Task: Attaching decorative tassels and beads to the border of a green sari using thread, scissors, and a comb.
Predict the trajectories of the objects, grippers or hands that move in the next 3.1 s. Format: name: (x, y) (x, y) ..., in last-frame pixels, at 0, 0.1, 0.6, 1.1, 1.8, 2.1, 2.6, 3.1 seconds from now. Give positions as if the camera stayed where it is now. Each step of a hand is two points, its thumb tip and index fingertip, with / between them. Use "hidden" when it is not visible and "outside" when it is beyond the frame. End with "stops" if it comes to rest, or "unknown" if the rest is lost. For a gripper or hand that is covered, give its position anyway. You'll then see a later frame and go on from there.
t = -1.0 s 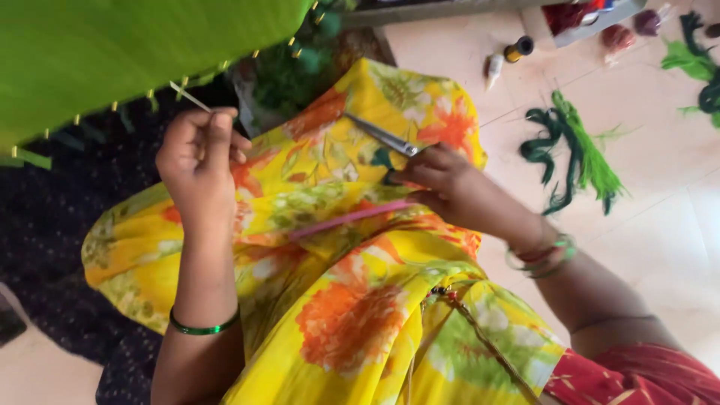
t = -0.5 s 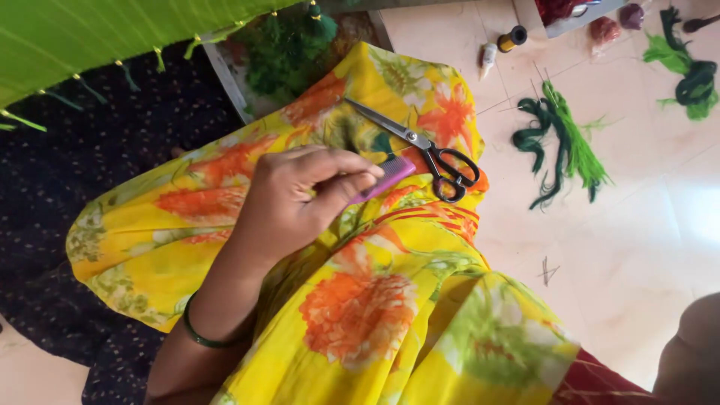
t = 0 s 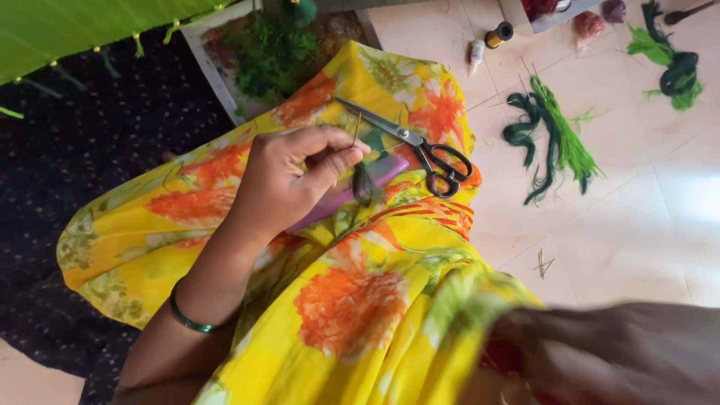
dark green tassel with needle: (361, 180) (360, 169) (334, 168) (306, 166) (301, 108) hidden hidden hidden
green sari with gold border: (62, 25) (62, 25) (62, 25) (62, 25) outside outside outside outside
left hand: (357, 152)/(357, 146) (356, 150)/(356, 144) (361, 176)/(355, 166) (278, 84)/(264, 48) (281, 110)/(286, 106) (301, 134)/(299, 122) (303, 145)/(298, 133) (296, 141)/(299, 130)

